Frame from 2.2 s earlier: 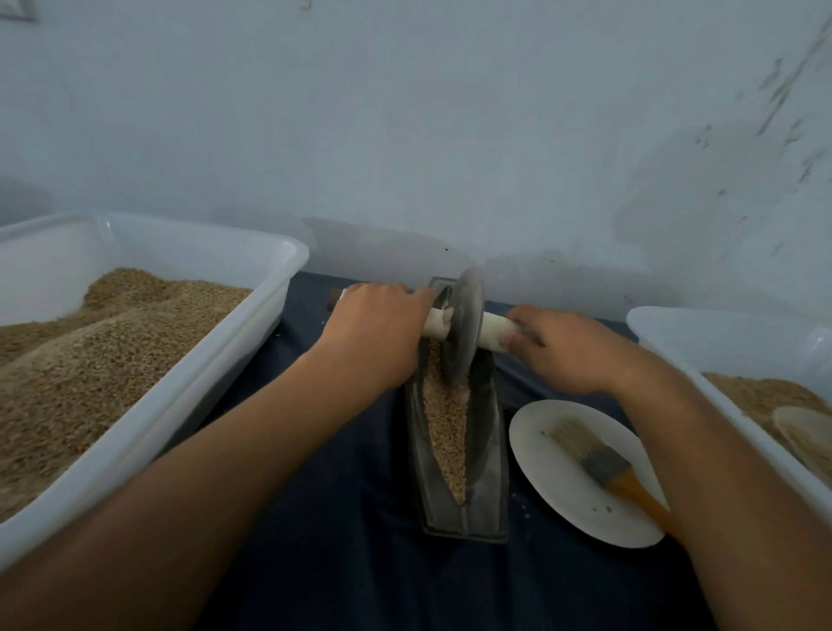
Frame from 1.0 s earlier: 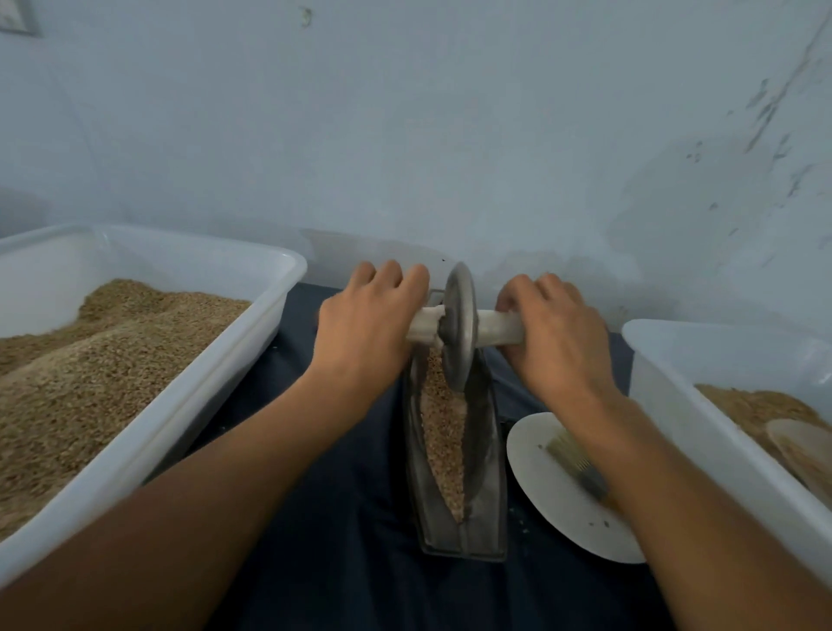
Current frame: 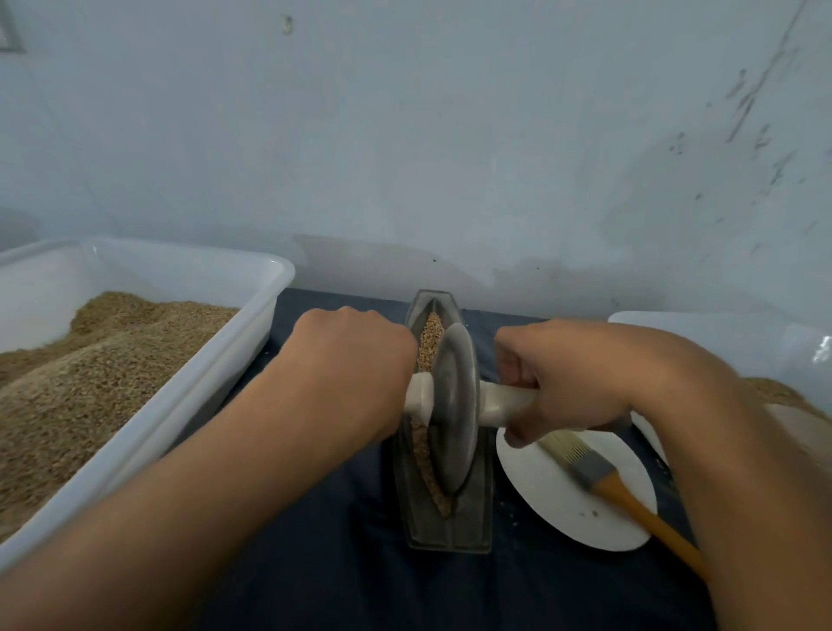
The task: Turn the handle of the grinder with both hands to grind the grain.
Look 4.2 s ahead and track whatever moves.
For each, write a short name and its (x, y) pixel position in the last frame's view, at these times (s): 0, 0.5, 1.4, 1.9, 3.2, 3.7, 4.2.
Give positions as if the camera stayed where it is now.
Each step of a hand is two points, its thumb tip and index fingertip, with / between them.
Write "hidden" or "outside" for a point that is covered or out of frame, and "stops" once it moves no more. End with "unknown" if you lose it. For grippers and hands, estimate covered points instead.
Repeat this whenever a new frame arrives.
metal grinding wheel with white handles: (454, 405) (447, 337) (454, 396) (448, 337) (441, 348) (438, 398) (443, 327)
left hand: (376, 400)/(385, 364) (395, 334)/(398, 315) (388, 387)/(384, 359) (392, 343)/(394, 325) (386, 354)/(390, 333) (397, 380)/(379, 372) (408, 319)/(416, 302)
right hand: (507, 444)/(516, 386) (488, 338)/(490, 339) (502, 423)/(519, 385) (487, 335)/(476, 326) (479, 347)/(476, 336) (485, 424)/(504, 376) (478, 322)/(481, 325)

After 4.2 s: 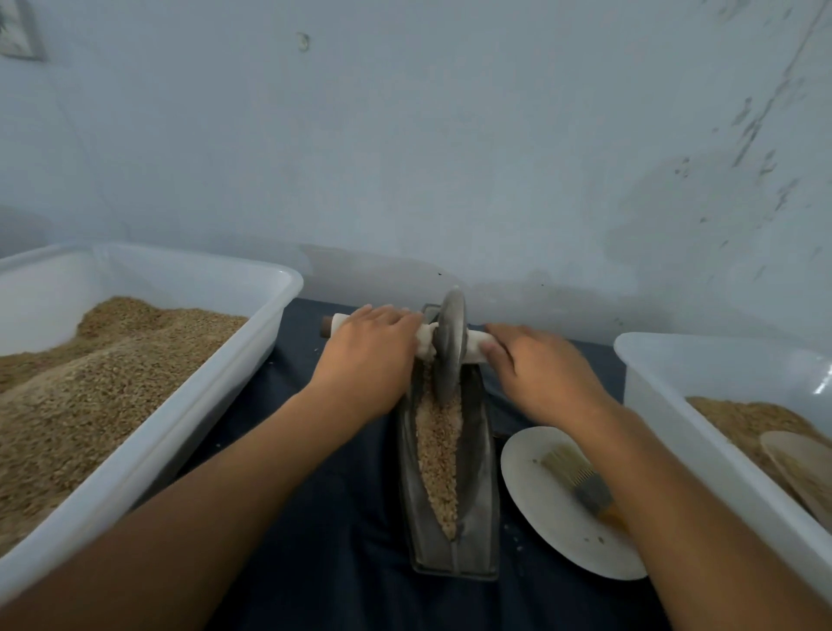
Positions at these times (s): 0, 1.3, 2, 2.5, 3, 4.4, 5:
metal grinding wheel with white handles: (450, 343) (451, 347) (459, 400) (449, 345) (465, 423) (446, 381) (449, 387)
left hand: (415, 335)/(423, 317) (419, 338)/(431, 317) (428, 376)/(421, 364) (424, 334)/(430, 323) (440, 391)/(429, 379) (387, 363)/(398, 355) (410, 380)/(408, 369)
right hand: (485, 340)/(487, 343) (480, 340)/(488, 340) (484, 421)/(510, 397) (476, 342)/(485, 346) (494, 457)/(522, 408) (485, 381)/(483, 381) (484, 396)/(499, 381)

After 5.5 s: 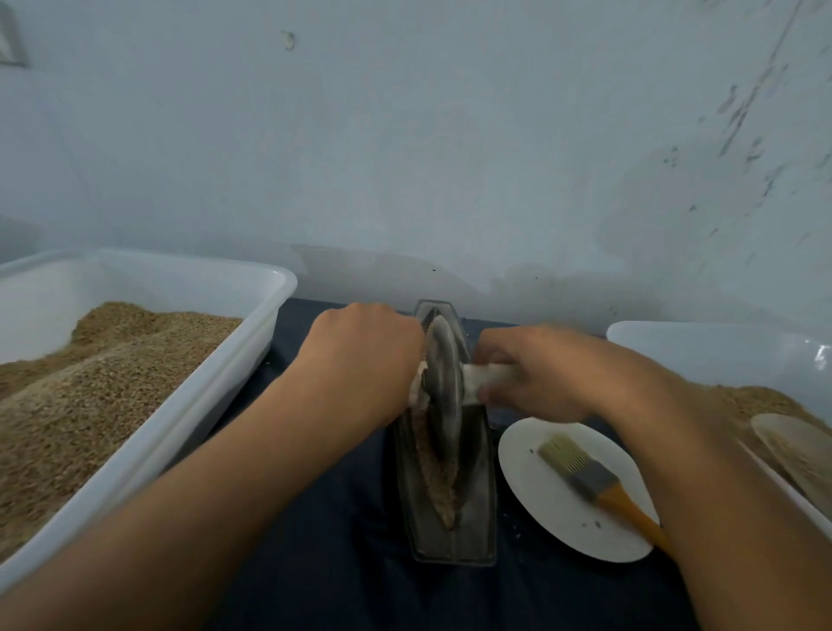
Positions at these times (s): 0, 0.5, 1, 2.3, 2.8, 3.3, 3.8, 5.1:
metal grinding wheel with white handles: (445, 383) (441, 344) (461, 415) (445, 401) (435, 341) (443, 410) (441, 341) (434, 340)
left hand: (401, 362)/(405, 354) (397, 355)/(414, 329) (426, 395)/(418, 378) (409, 375)/(394, 373) (401, 338)/(411, 326) (423, 393)/(404, 378) (407, 335)/(415, 329) (405, 333)/(413, 326)
right hand: (480, 391)/(484, 379) (472, 338)/(476, 340) (497, 437)/(519, 402) (474, 421)/(484, 381) (454, 347)/(461, 324) (476, 440)/(492, 384) (463, 334)/(467, 337) (459, 333)/(473, 334)

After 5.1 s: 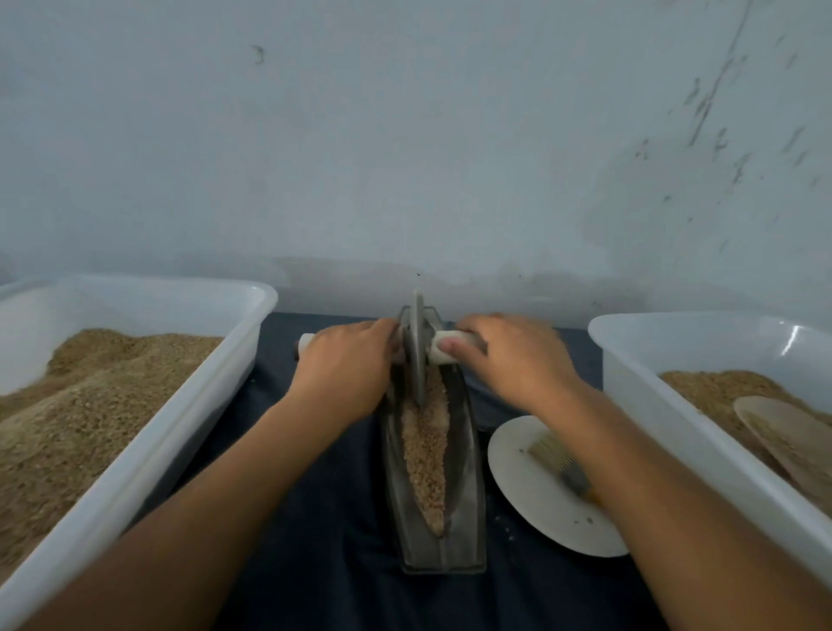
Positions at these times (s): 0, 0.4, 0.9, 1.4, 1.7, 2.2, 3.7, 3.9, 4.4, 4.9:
metal grinding wheel with white handles: (417, 347) (432, 375) (420, 400) (425, 346) (433, 397) (431, 378) (432, 344) (436, 351) (429, 415) (425, 350)
left hand: (388, 343)/(396, 335) (403, 365)/(404, 348) (406, 390)/(393, 377) (399, 345)/(402, 329) (404, 388)/(398, 371) (399, 371)/(395, 363) (405, 348)/(414, 323) (406, 359)/(416, 333) (409, 406)/(393, 390) (400, 357)/(398, 349)
right hand: (441, 339)/(456, 338) (445, 378)/(467, 363) (441, 419)/(469, 386) (446, 340)/(462, 340) (470, 417)/(490, 384) (465, 376)/(472, 373) (466, 356)/(467, 331) (465, 363)/(471, 345) (477, 428)/(504, 400) (457, 344)/(465, 338)

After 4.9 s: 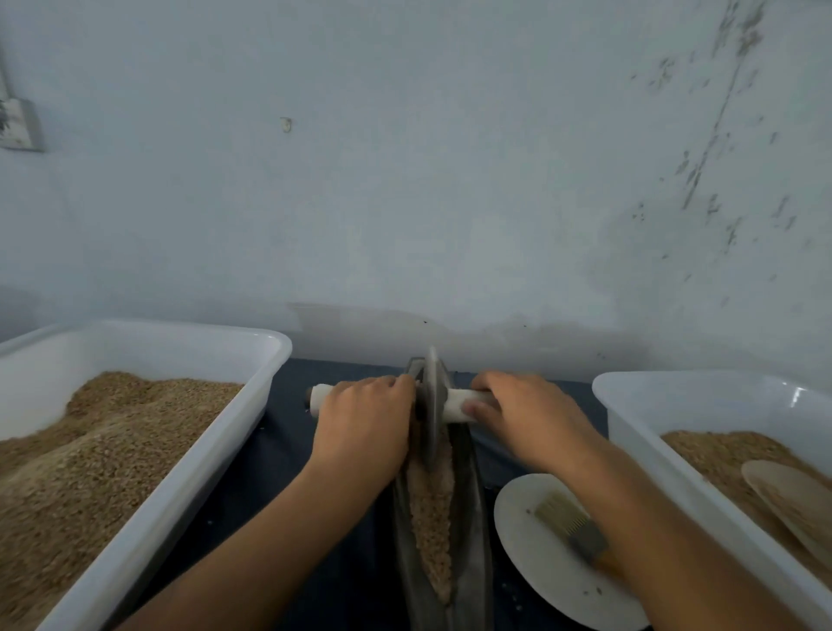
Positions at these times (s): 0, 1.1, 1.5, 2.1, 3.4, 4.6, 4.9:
metal grinding wheel with white handles: (433, 405) (436, 433) (430, 407) (437, 473) (436, 444) (436, 430) (435, 410)
left hand: (408, 411)/(407, 403) (409, 426)/(409, 414) (412, 417)/(413, 399) (427, 468)/(418, 442) (414, 431)/(415, 416) (405, 426)/(411, 400) (408, 409)/(416, 389)
right hand: (464, 400)/(472, 393) (465, 430)/(473, 425) (459, 401)/(463, 395) (468, 493)/(472, 447) (464, 458)/(465, 429) (453, 429)/(448, 418) (458, 409)/(450, 394)

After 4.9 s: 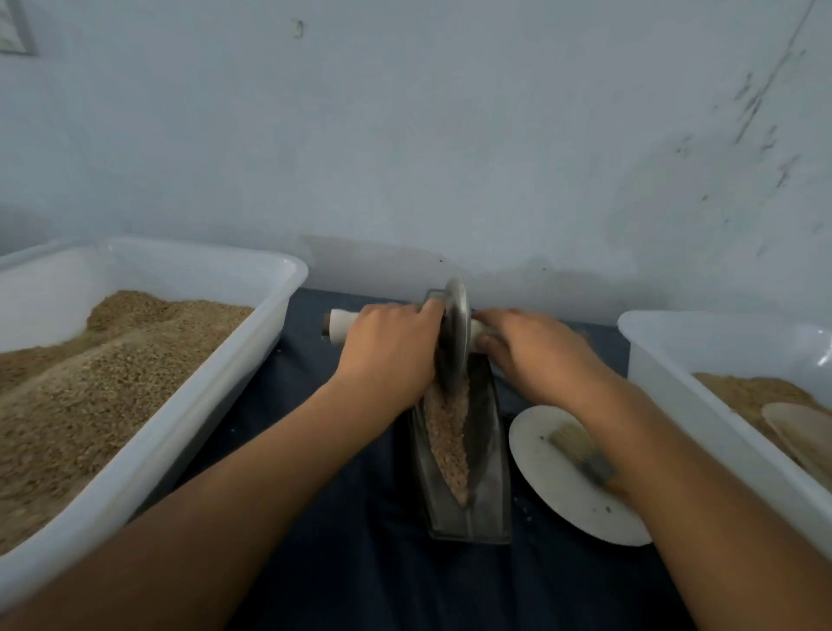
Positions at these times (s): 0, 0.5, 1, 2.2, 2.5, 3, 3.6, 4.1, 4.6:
metal grinding wheel with white handles: (455, 336) (458, 388) (449, 331) (450, 329) (458, 358) (457, 373) (455, 351) (463, 389) (449, 334)
left hand: (428, 333)/(436, 313) (435, 371)/(428, 356) (420, 327)/(430, 307) (420, 324)/(429, 315) (440, 347)/(438, 329) (434, 357)/(435, 347) (429, 339)/(432, 330) (440, 380)/(436, 363) (419, 326)/(426, 322)
right hand: (479, 335)/(470, 322) (487, 417)/(480, 365) (473, 331)/(472, 314) (474, 331)/(470, 308) (474, 370)/(477, 352) (479, 386)/(482, 361) (471, 357)/(467, 334) (484, 406)/(484, 370) (468, 333)/(465, 316)

